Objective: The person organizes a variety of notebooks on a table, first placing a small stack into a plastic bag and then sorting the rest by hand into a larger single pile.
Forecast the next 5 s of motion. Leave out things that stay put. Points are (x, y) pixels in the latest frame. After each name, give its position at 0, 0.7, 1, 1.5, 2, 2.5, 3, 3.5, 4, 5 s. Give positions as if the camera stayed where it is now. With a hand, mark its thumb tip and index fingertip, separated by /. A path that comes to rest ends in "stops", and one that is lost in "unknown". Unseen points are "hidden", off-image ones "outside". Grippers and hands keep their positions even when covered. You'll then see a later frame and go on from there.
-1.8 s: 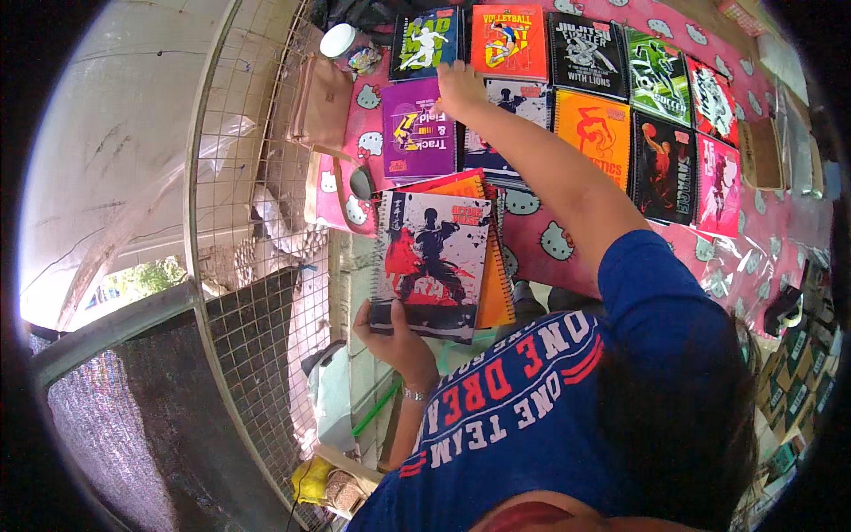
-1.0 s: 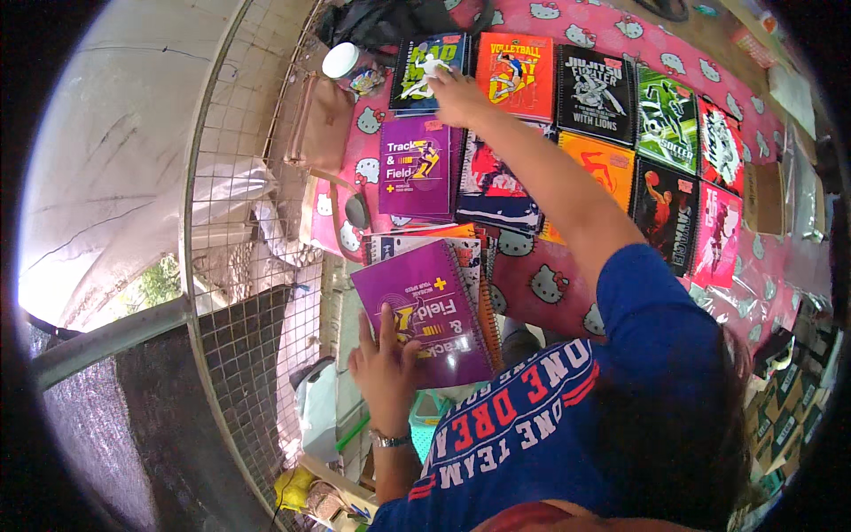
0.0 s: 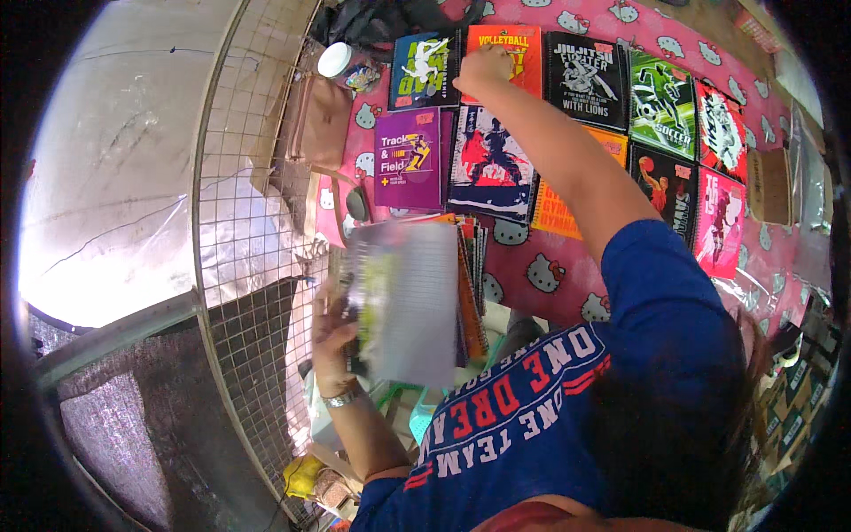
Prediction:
red-orange volleyball notebook: (505, 60) (400, 278) (456, 325) (456, 325) hidden hidden hidden hidden hidden hidden
black jiujitsu notebook: (585, 80) (585, 80) (591, 69) (362, 251) hidden hidden hidden hidden hidden hidden
green soccer notebook: (662, 104) (662, 104) (662, 104) (664, 101) (379, 279) (418, 287) (438, 336) hidden hidden hidden
red and white baseball notebook: (721, 129) (721, 129) (721, 129) (721, 129) (721, 129) (723, 126) (544, 183) (397, 288) hidden hidden
pink tennis notebook: (719, 222) (719, 222) (719, 222) (719, 222) (719, 222) (719, 222) (716, 225) (521, 224) (394, 272) hidden
black basketball notebook: (664, 189) (664, 189) (664, 189) (664, 189) (664, 189) (664, 189) (664, 189) (664, 189) (664, 189) (384, 261)
left hand: (353, 327)/(333, 276) (379, 296)/(358, 262) (355, 182)/(398, 164) (347, 299)/(305, 235) (319, 292)/(332, 270) (370, 254)/(356, 210) (497, 191)/(478, 124) (378, 296)/(347, 247) (373, 295)/(340, 242) (374, 301)/(340, 250)
right hand: (462, 71)/(486, 49) (497, 119)/(479, 95) (563, 107)/(560, 96) (624, 109)/(643, 103) (438, 276)/(417, 275) (693, 133)/(697, 136) (703, 193)/(721, 194) (581, 253)/(586, 229) (443, 298)/(467, 243) (581, 240)/(572, 207)

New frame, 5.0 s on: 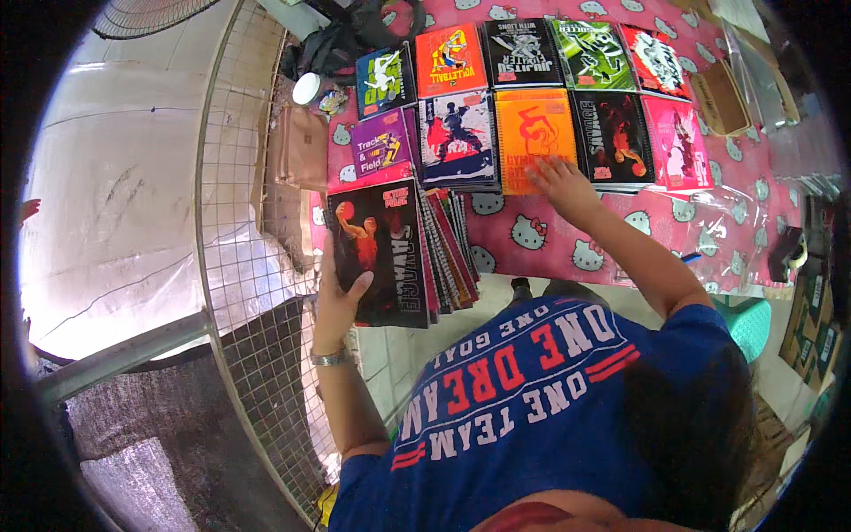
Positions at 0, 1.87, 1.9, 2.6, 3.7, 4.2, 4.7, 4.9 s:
orange gymnastics notebook: (535, 140) (385, 265) (385, 265) (385, 265) hidden hidden hidden hidden
white and navy karate notebook: (456, 138) (281, 158) (269, 151) (375, 269) hidden hidden hidden hidden
purple Track & Field notebook: (382, 149) (382, 149) (382, 149) (214, 151) (379, 261) (379, 261) hidden hidden
blue and green badminton notebook: (384, 80) hidden hidden hidden (287, 274) (403, 250) (360, 247) (364, 248)
left hand: (370, 274)/(332, 232) (275, 153)/(254, 142) (254, 160)/(230, 152) (364, 305)/(331, 272) (275, 313)/(284, 288) (390, 310)/(360, 271) (369, 308)/(346, 292) (367, 312)/(345, 296)
right hand: (549, 191)/(531, 162) (291, 123)/(269, 117) (277, 116)/(250, 109) (263, 121)/(217, 56) (301, 189)/(280, 200) (472, 97)/(470, 56) (454, 80)/(465, 54) (452, 71)/(467, 47)

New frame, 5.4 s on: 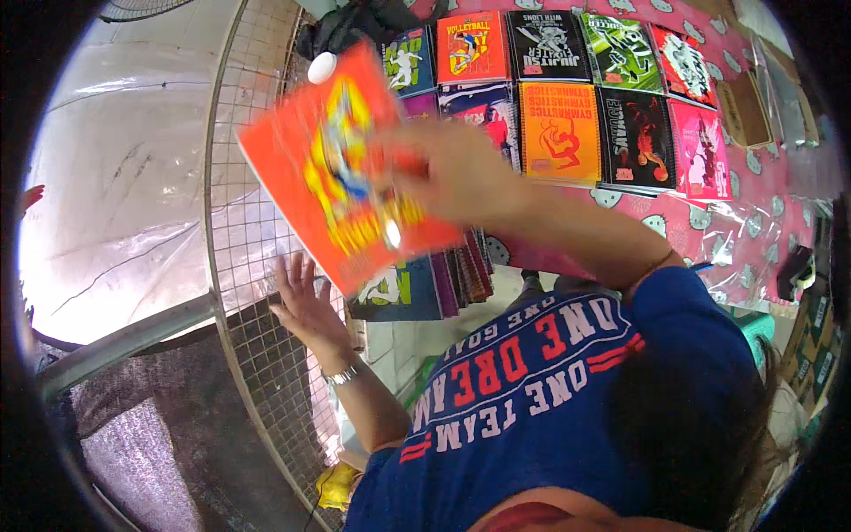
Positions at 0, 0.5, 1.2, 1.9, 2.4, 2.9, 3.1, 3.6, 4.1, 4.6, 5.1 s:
red-orange volleyball notebook: (348, 170) (382, 253) (424, 246) (424, 246) (424, 246) (424, 246) (424, 246) (424, 246) hidden hidden hidden
black jiujitsu notebook: (547, 47) (547, 47) (537, 46) (352, 197) (358, 275) (366, 256) (366, 256) (366, 256) hidden hidden hidden
green soccer notebook: (621, 52) (621, 52) (621, 52) (621, 52) (621, 52) (616, 49) (591, 31) (257, 260) (381, 245) (258, 254) (360, 247)
red and white baseball notebook: (683, 64) (683, 64) (683, 64) (683, 64) (683, 64) (683, 64) (683, 64) (681, 71) outside (394, 250) (418, 272)
left hand: (270, 303)/(286, 257) (317, 243)/(364, 225) (307, 264)/(295, 224) (329, 281)/(330, 258) (322, 305)/(254, 265) (349, 192)/(347, 158) (435, 96)/(471, 102) (247, 274)/(256, 220) (339, 240)/(306, 214) (222, 285)/(210, 272) (326, 244)/(312, 221)
right hand: (388, 180)/(375, 148) (460, 229)/(441, 235) (554, 54)/(582, 47) (416, 199)/(376, 154) (266, 218)/(274, 202) (593, 78)/(598, 71) (610, 47)/(600, 31) (691, 55)/(700, 47) outside (429, 263)/(416, 229) (451, 209)/(467, 149)

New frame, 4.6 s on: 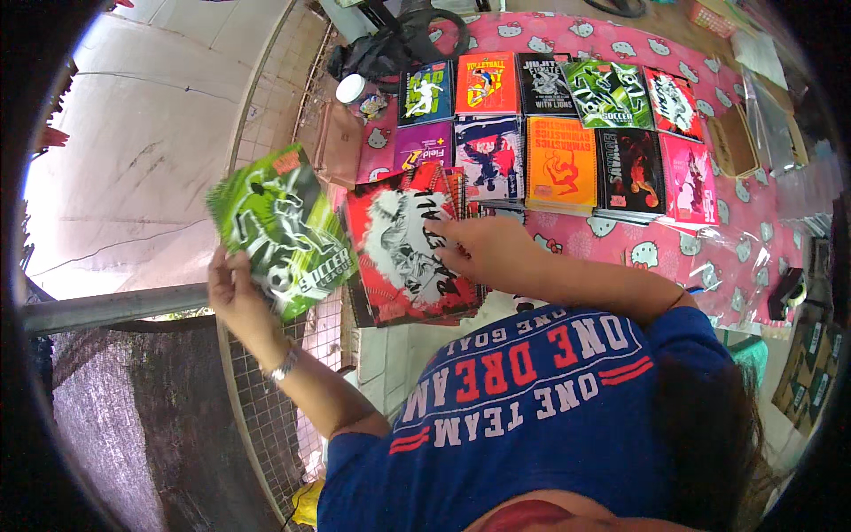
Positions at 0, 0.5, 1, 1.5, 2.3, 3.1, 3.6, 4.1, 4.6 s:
green soccer notebook: (283, 230) (376, 246) (414, 242) hidden hidden hidden hidden hidden hidden
red and white baseball notebook: (410, 246) (429, 270) hidden hidden hidden hidden hidden hidden hidden
pink tennis notebook: (690, 180) (690, 180) (668, 142) (375, 230) (386, 224) (355, 197) (371, 173) stops
black basketball notebook: (629, 170) (629, 170) (629, 170) (632, 178) (410, 301) (443, 248) (443, 248) (443, 248) hidden
orange gymnastics notebook: (560, 162) (560, 162) (560, 162) (560, 162) (560, 162) (379, 272) (387, 256) (418, 229) (418, 229)
white and navy karate notebook: (488, 158) (488, 158) (488, 158) (488, 158) (488, 158) (488, 158) (435, 75) (381, 277) (372, 257)
purple Track & Field notebook: (423, 146) (423, 146) (423, 146) (423, 146) (423, 146) (423, 146) (423, 146) (423, 146) (367, 79)
left hand: (242, 254)/(232, 240) (344, 238)/(333, 216) (352, 153)/(392, 139) (335, 255)/(301, 207) (348, 256)/(335, 217) (361, 306)/(331, 269) (416, 346)/(379, 282) (376, 308)/(338, 266) (353, 278)/(341, 252)
right hand: (442, 256)/(432, 227) (465, 213)/(482, 166) (680, 197)/(676, 180) (652, 221)/(641, 189) (502, 193)/(502, 163) (418, 210)/(401, 183) (467, 91)/(461, 76) (418, 124)/(422, 114) (378, 76)/(377, 56)

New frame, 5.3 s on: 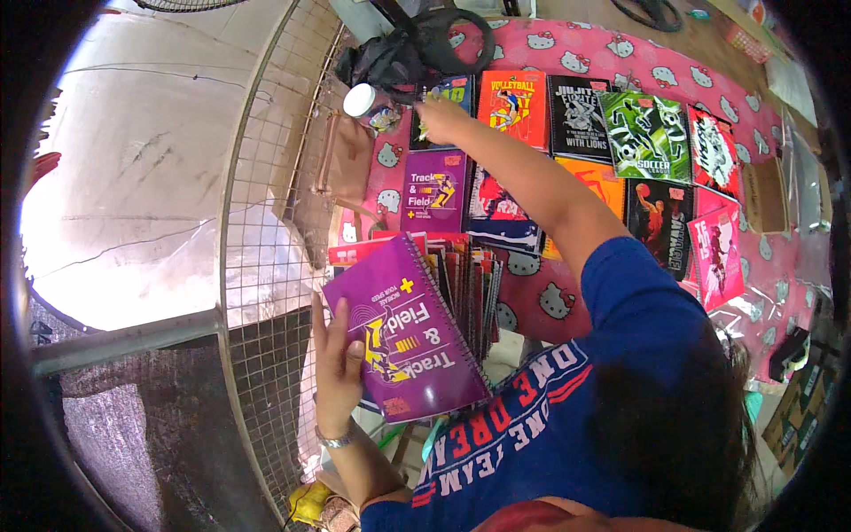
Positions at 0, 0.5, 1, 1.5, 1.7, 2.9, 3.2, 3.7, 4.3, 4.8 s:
blue and green badminton notebook: (443, 109) (410, 117) (287, 150) (207, 198) (325, 303) (401, 405) (401, 405) hidden hidden hidden
red-orange volleyball notebook: (513, 106) (513, 106) (513, 106) (513, 106) (515, 104) (365, 305) (378, 317) (379, 268) (379, 268) hidden
black jiujitsu notebook: (578, 117) (578, 117) (578, 117) (578, 117) (578, 117) (578, 117) (580, 108) (348, 346) (367, 308) hidden
green soccer notebook: (641, 136) (641, 136) (641, 136) (641, 136) (641, 136) (641, 136) (641, 136) (641, 136) (549, 46) (358, 306)
left hand: (361, 338)/(343, 301) (320, 313)/(311, 279) (224, 205)/(271, 181) (200, 274)/(178, 251) (304, 376)/(257, 334) (341, 374)/(336, 362) (340, 376)/(336, 356) (279, 356)/(299, 336) (337, 312)/(305, 289) (320, 331)/(304, 294)
right hand: (422, 134)/(416, 110) (408, 82)/(403, 76) (235, 198)/(223, 199) (362, 222)/(348, 219) (475, 108)/(498, 97) (528, 111)/(545, 104) (550, 131)/(563, 126) (354, 425)/(330, 402) (576, 98)/(586, 68) (665, 130)/(679, 114)

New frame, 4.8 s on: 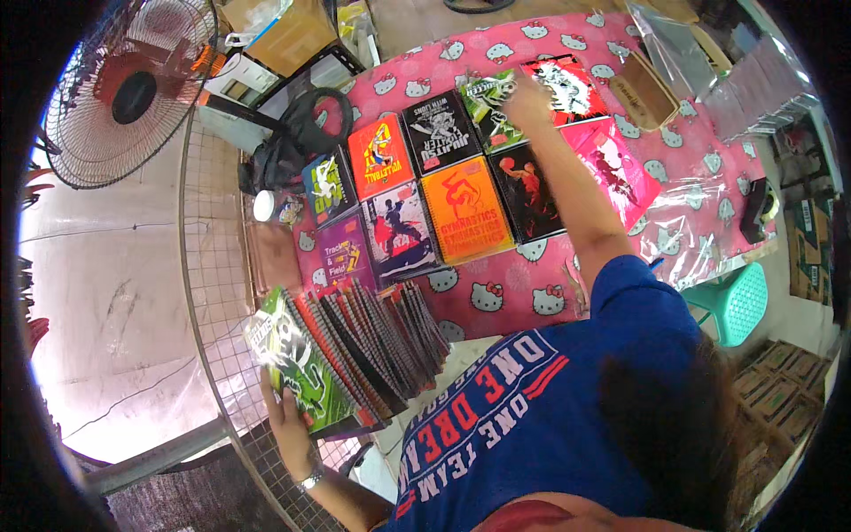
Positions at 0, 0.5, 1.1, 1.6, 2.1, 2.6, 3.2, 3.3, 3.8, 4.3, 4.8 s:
green soccer notebook: (300, 362) (278, 350) (278, 350) hidden hidden hidden hidden hidden hidden hidden hidden
red and white baseball notebook: (565, 88) (340, 229) (306, 375) hidden hidden hidden hidden hidden hidden hidden hidden
pink tennis notebook: (617, 176) (617, 176) (432, 128) (303, 375) (326, 361) (326, 361) (326, 361) (326, 361) (326, 361) (326, 361) hidden
black basketball notebook: (527, 192) (527, 192) (527, 192) (529, 192) (258, 361) (294, 377) hidden hidden hidden hidden hidden
orange gymnastics notebook: (467, 210) (467, 210) (467, 210) (467, 210) (467, 210) (407, 206) (301, 372) (301, 372) (308, 344) (308, 344) hidden
white and navy karate notebook: (399, 231) (399, 231) (399, 231) (399, 231) (399, 231) (399, 231) (400, 235) (389, 239) (305, 388) (300, 387) (342, 436)
purple Track & Field notebook: (344, 253) (344, 253) (344, 253) (344, 253) (344, 253) (344, 253) (344, 253) (344, 253) (344, 253) (341, 259) (296, 416)
left hand: (286, 392)/(267, 370) (356, 221)/(338, 197) (293, 383)/(271, 356) (284, 383)/(253, 358) (225, 397)/(250, 357) (280, 387)/(250, 359) (284, 389)/(252, 360) (280, 391)/(256, 360) (269, 394)/(257, 380) (277, 409)/(268, 390) (243, 395)/(275, 371)
right hand: (505, 100)/(512, 79) (439, 228)/(413, 207) (497, 170)/(491, 133) (514, 206)/(492, 184) (315, 419)/(281, 399) (422, 210)/(414, 189) (421, 258)/(405, 249) (407, 250)/(400, 243) (231, 290)/(222, 285) (318, 243)/(307, 245) (279, 352)/(264, 328)

